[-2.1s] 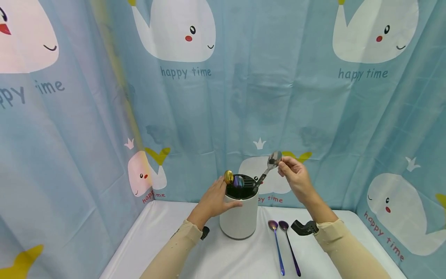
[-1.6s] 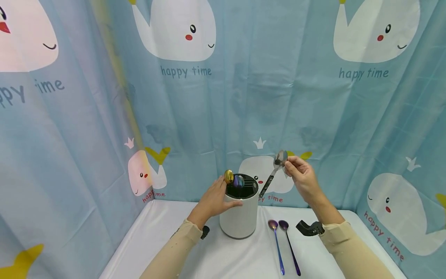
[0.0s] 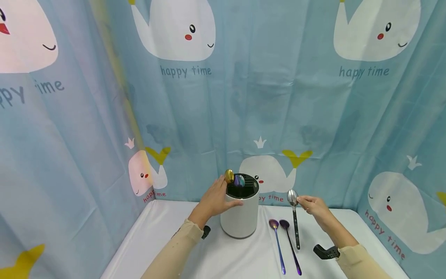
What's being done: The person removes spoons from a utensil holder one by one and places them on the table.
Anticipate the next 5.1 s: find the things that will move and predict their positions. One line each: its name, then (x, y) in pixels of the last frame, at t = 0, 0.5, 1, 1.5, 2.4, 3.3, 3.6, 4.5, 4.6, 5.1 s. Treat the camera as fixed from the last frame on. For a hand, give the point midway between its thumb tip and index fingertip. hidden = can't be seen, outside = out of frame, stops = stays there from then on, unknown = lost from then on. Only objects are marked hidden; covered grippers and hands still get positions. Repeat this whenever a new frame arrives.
silver spoon with black handle: (295, 219) (303, 231) (301, 236) (305, 241) (307, 246) (307, 247) (309, 255) stops
right hand: (293, 202) (298, 212) (296, 217) (298, 223) (299, 228) (300, 227) (297, 216) (266, 195) (262, 193) (249, 182)

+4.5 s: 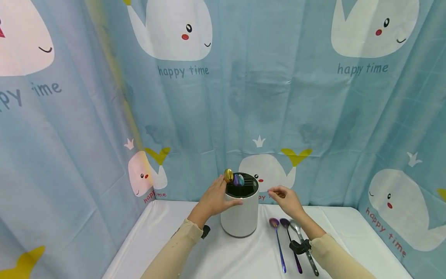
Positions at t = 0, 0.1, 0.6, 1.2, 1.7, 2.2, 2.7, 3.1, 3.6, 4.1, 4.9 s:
silver spoon with pink handle: hidden hidden (241, 180) (241, 180) (241, 180) (242, 180) (242, 182) (242, 179) (246, 175) (254, 174) (266, 170)
right hand: (265, 194) (262, 192) (248, 181) (241, 181) (240, 182) (240, 183) (242, 181) (244, 176) (251, 166) (259, 160) (272, 156)

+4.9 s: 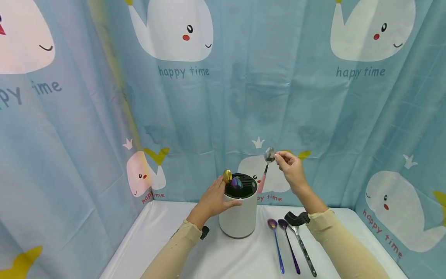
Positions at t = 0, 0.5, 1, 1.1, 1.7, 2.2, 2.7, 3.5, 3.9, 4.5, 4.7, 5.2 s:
silver spoon with pink handle: (266, 170) (274, 182) (285, 195) (288, 197) (304, 220) (308, 230) (310, 238) (311, 243) (311, 244) (314, 250) stops
right hand: (272, 157) (278, 168) (288, 180) (290, 183) (300, 203) (305, 214) (305, 222) (305, 229) (305, 229) (302, 221) (297, 215) (279, 201)

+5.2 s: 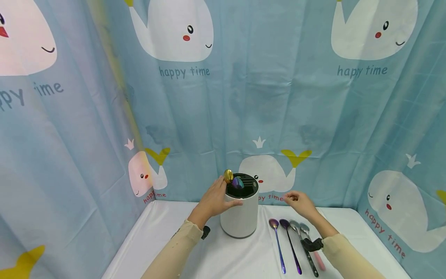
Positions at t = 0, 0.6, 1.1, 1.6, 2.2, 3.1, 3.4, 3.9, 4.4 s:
iridescent spoon with ornate handle: (238, 184) (238, 184) (238, 184) (238, 184) (238, 184) (239, 185) (240, 184) (243, 183) (250, 180)
right hand: (280, 201) (259, 188) (246, 183) (240, 186) (239, 189) (241, 189) (242, 188) (245, 184) (252, 177)

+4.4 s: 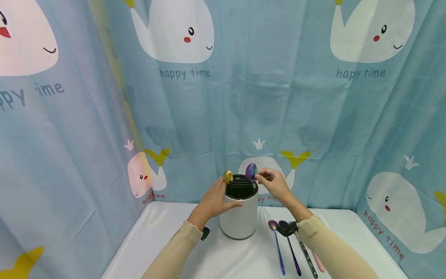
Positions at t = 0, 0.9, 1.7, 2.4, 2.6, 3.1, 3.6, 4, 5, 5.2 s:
iridescent spoon with ornate handle: (250, 181) (257, 174) (263, 169) (276, 173) (281, 178) (292, 188) (302, 200) (310, 212) (320, 235) (321, 241)
right hand: (252, 178) (262, 169) (271, 163) (283, 165) (287, 169) (296, 179) (304, 190) (309, 200) (316, 220) (317, 225)

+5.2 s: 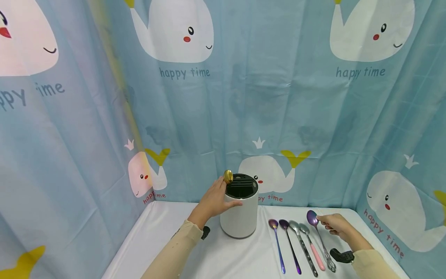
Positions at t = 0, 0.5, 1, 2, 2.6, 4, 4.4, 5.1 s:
iridescent spoon with ornate handle: (321, 239) (325, 244) (327, 247) (321, 238) stops
right hand: (317, 223) (318, 229) (319, 232) (316, 224) (285, 199) (234, 179) (230, 179) (227, 183)

